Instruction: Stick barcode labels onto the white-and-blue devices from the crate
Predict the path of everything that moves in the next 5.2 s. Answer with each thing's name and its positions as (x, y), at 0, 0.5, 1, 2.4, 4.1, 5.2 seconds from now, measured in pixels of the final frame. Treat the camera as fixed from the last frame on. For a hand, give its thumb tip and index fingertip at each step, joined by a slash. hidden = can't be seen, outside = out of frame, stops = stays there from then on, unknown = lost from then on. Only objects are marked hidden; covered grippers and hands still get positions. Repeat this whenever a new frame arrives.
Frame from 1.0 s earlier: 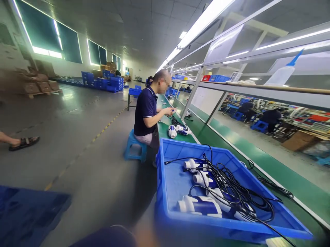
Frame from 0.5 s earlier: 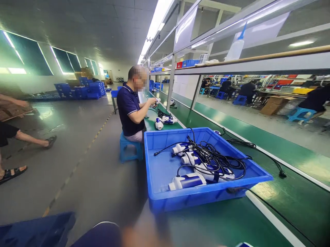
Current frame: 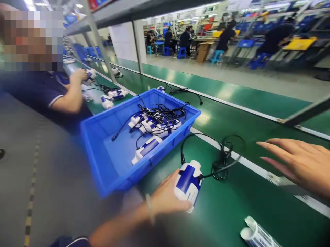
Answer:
white-and-blue device with black cord: (188, 184) (189, 177) (194, 178) (194, 178) (192, 179) (184, 173)
curled sheet of barcode labels: (258, 235) (258, 235) (244, 246) (236, 246) (224, 212) (224, 212)
single barcode label: hidden hidden hidden hidden (293, 236) (188, 183)
left hand: (192, 208)/(186, 174) (189, 194)/(180, 164) outside/(233, 213) (233, 222)/(216, 226) (213, 167)/(208, 157) (192, 159)/(193, 163)
right hand: (261, 156)/(257, 147) outside/(287, 239) (245, 242)/(236, 234) (242, 239)/outside (283, 236)/(288, 233) (192, 183)/(200, 180)

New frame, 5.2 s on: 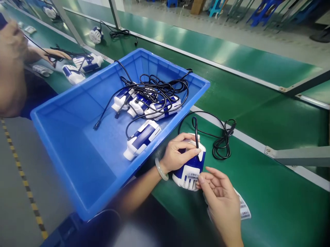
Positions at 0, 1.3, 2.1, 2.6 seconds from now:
right hand: (200, 177)/(206, 169) (199, 173)/(204, 170) (193, 171)/(201, 155) (194, 171)/(201, 154)

